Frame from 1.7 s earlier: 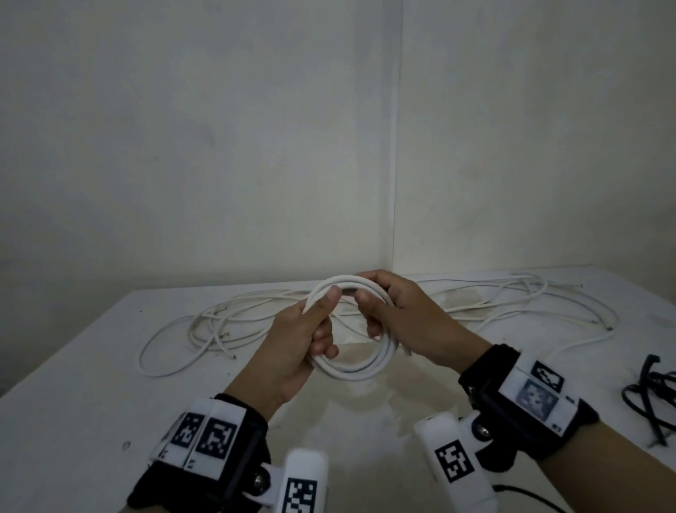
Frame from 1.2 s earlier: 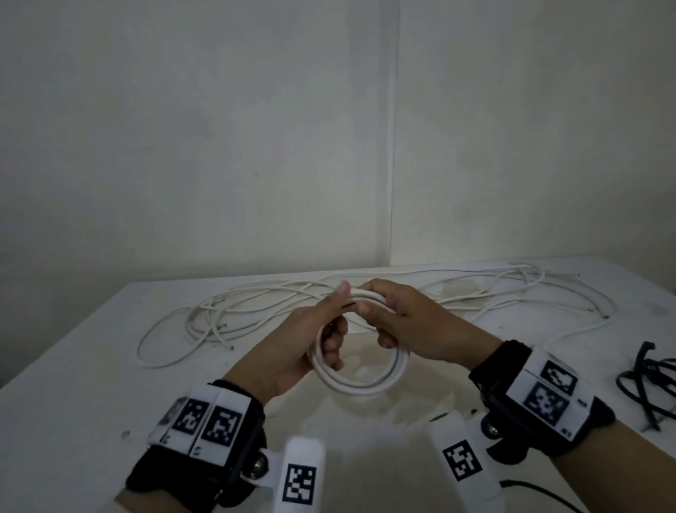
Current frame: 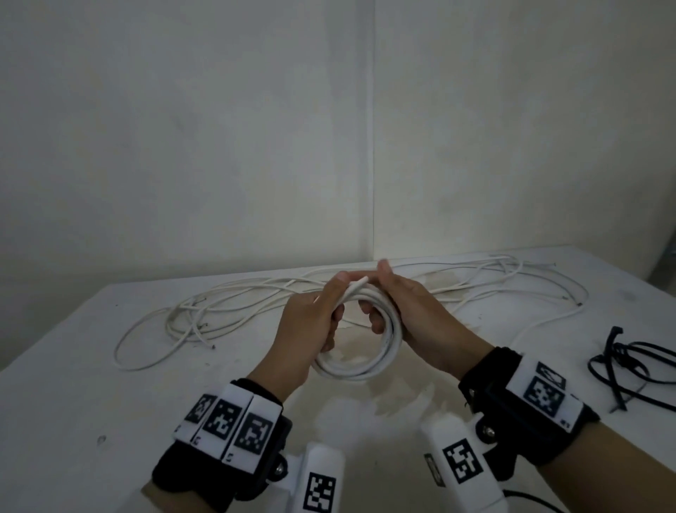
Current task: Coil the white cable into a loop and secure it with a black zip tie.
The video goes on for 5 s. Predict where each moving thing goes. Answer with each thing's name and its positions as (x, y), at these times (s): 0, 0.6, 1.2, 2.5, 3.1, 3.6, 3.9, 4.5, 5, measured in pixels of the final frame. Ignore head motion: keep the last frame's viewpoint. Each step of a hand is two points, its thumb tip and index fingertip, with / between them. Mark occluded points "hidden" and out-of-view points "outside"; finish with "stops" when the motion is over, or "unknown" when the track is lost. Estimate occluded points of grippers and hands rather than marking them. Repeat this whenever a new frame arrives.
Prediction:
white cable: (359, 332) (425, 335) (499, 356) (402, 333) (364, 332) (357, 338) (360, 344) (354, 354) (344, 354)
black zip tie: hidden hidden hidden (447, 340) (374, 330) (347, 311) (352, 299) (347, 313) (343, 315)
left hand: (346, 272)/(347, 314) (410, 277)/(411, 315) (486, 296)/(484, 331) (383, 283)/(387, 318) (338, 286)/(361, 331) (328, 282)/(351, 286) (333, 280)/(355, 290) (329, 282)/(346, 304) (324, 286)/(339, 305)
right hand: (369, 265)/(339, 283) (428, 276)/(406, 278) (580, 340)/(582, 342) (434, 315)/(434, 319) (368, 313)/(393, 312) (365, 332)/(345, 328) (357, 318)/(350, 324) (351, 310)/(356, 335) (341, 310)/(346, 332)

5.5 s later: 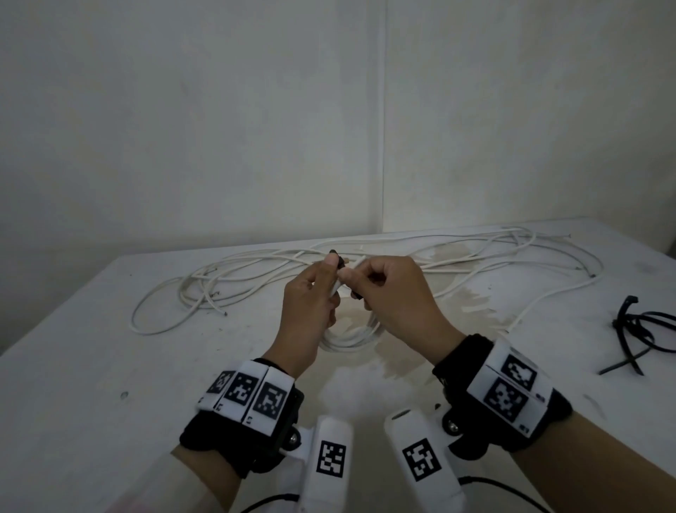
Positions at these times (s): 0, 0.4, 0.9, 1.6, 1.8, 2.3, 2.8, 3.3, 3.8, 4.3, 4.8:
white cable: (350, 317) (349, 315) (351, 306) (373, 321) (374, 318) (384, 319) (385, 326) (389, 332) (379, 331) (372, 337) (341, 320)
black zip tie: (344, 271) (341, 259) (348, 256) (374, 275) (374, 273) (387, 264) (392, 267) (389, 263) (380, 260) (375, 268) (336, 259)
left hand: (333, 253)/(352, 272) (335, 253)/(350, 272) (340, 242)/(357, 255) (375, 258)/(387, 271) (374, 255)/(386, 270) (386, 255)/(397, 272) (391, 261)/(403, 281) (387, 264)/(394, 295) (376, 264)/(387, 291) (376, 272)/(387, 299) (330, 251)/(340, 287)
right hand: (338, 268)/(345, 287) (343, 267)/(344, 282) (363, 262)/(364, 267) (374, 232)/(374, 250) (372, 229)/(373, 244) (386, 214)/(386, 228) (378, 240)/(391, 256) (375, 232)/(382, 245) (368, 225)/(373, 244) (363, 256)/(369, 262) (343, 253)/(334, 283)

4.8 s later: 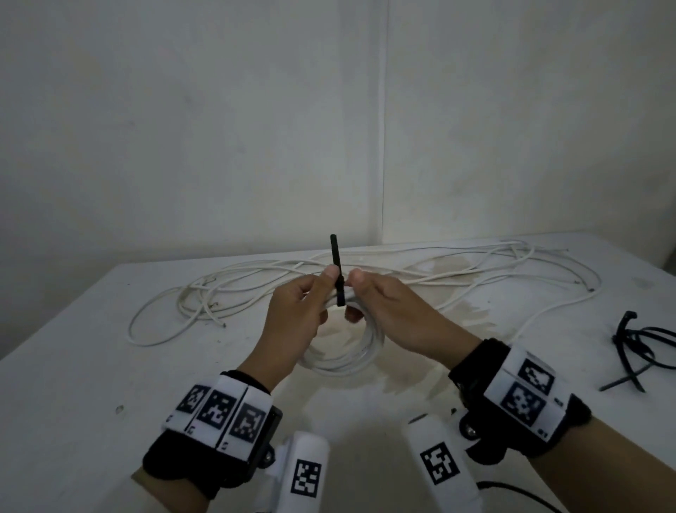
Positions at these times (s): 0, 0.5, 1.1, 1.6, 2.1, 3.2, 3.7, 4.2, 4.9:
white cable: (342, 335) (325, 337) (273, 317) (227, 342) (160, 369) (47, 409) (39, 408) (31, 407) (31, 407)
black zip tie: (338, 273) (320, 277) (269, 263) (233, 298) (165, 327) (72, 364) stops
white cable: hidden hidden hidden hidden hidden hidden hidden (247, 266) (249, 214)
left hand: (332, 265)/(342, 302) (300, 264)/(312, 309) (237, 258)/(257, 290) (191, 318)/(212, 329) (134, 348)/(134, 371) (27, 367)/(29, 380) (148, 306)/(146, 303) (205, 304)/(181, 302) (171, 272)/(176, 267)
right hand: (345, 267)/(335, 297) (336, 266)/(328, 291) (296, 263)/(287, 289) (251, 294)/(238, 305) (169, 326)/(184, 315) (229, 311)/(247, 305) (287, 293)/(299, 278) (321, 280)/(316, 275) (335, 228)/(335, 226)

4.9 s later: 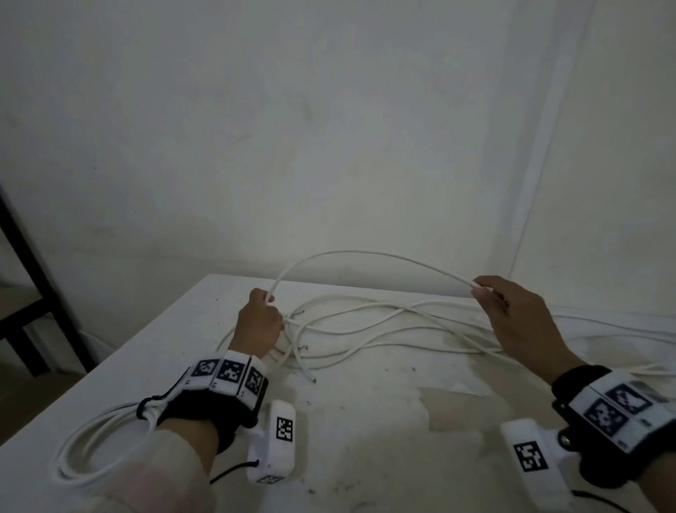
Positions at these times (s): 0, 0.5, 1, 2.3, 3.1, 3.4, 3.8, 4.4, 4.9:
white cable: (364, 253) (388, 336) (470, 464) (491, 439) (500, 421) (522, 435) (491, 421) (509, 437) (494, 420)
left hand: (267, 306)/(273, 301) (322, 293)/(339, 304) (443, 374)/(477, 416) (468, 369)/(475, 422) (431, 382)/(447, 406) (487, 416)/(471, 408) (461, 377)/(459, 387) (473, 393)/(486, 444) (461, 361)/(461, 414)
right hand: (476, 288)/(470, 283) (480, 358)/(480, 366) (491, 377)/(492, 388) (507, 372)/(512, 422) (512, 354)/(535, 405) (521, 355)/(537, 399) (518, 356)/(530, 398) (521, 361)/(535, 392) (519, 353)/(526, 382)

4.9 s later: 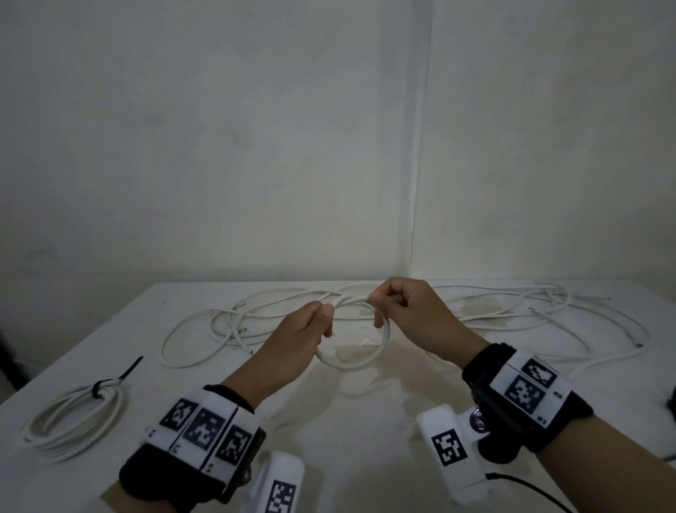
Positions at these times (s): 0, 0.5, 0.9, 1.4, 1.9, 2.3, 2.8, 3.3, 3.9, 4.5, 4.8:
white cable: (353, 333) (353, 332) (320, 322) (283, 310) (298, 318) (323, 359) (352, 354) (362, 341) (351, 340) (276, 300) (291, 302)
left hand: (331, 299)/(330, 331) (332, 296)/(332, 320) (299, 289)/(295, 309) (250, 284)/(248, 303) (281, 284)/(282, 304) (322, 316)/(329, 331) (338, 306)/(339, 337) (340, 299)/(343, 331) (326, 294)/(329, 326) (232, 269)/(246, 289) (259, 273)/(270, 295)
right hand: (370, 291)/(372, 308) (375, 290)/(377, 309) (400, 292)/(398, 300) (403, 290)/(408, 301) (317, 349)/(322, 356) (311, 339)/(321, 333) (353, 298)/(358, 311) (361, 291)/(371, 310) (374, 298)/(375, 311) (372, 340)/(368, 340) (328, 368)/(337, 378)

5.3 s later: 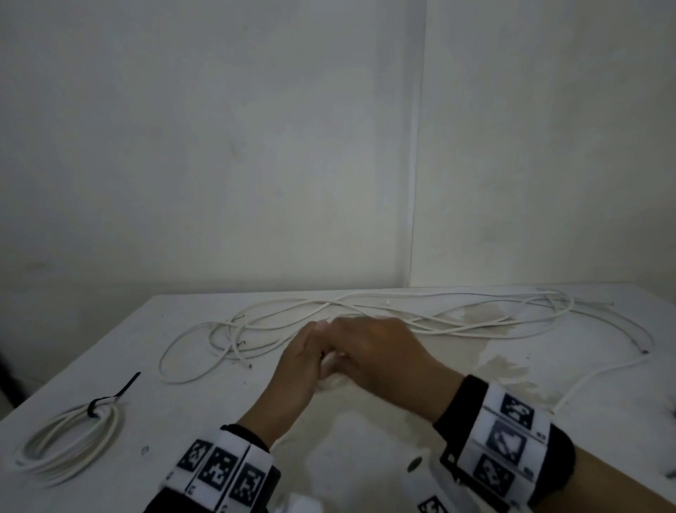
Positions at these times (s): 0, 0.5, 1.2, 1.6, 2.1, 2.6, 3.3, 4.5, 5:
white cable: (328, 370) (360, 376) (374, 371) (363, 364) (365, 367) (361, 359) (351, 361) (369, 365) (389, 384)
left hand: (324, 321)/(337, 346) (334, 319)/(338, 359) (354, 317)/(351, 354) (336, 316)/(336, 352) (344, 318)/(335, 351) (340, 308)/(332, 343) (323, 314)/(316, 349) (338, 317)/(346, 359) (371, 325)/(372, 372)
right hand: (323, 363)/(327, 358) (353, 313)/(367, 339) (365, 308)/(389, 333) (371, 311)/(379, 332) (381, 317)/(379, 328) (365, 333)/(361, 344) (361, 371)/(360, 359) (373, 323)/(360, 336) (384, 337)/(373, 350)

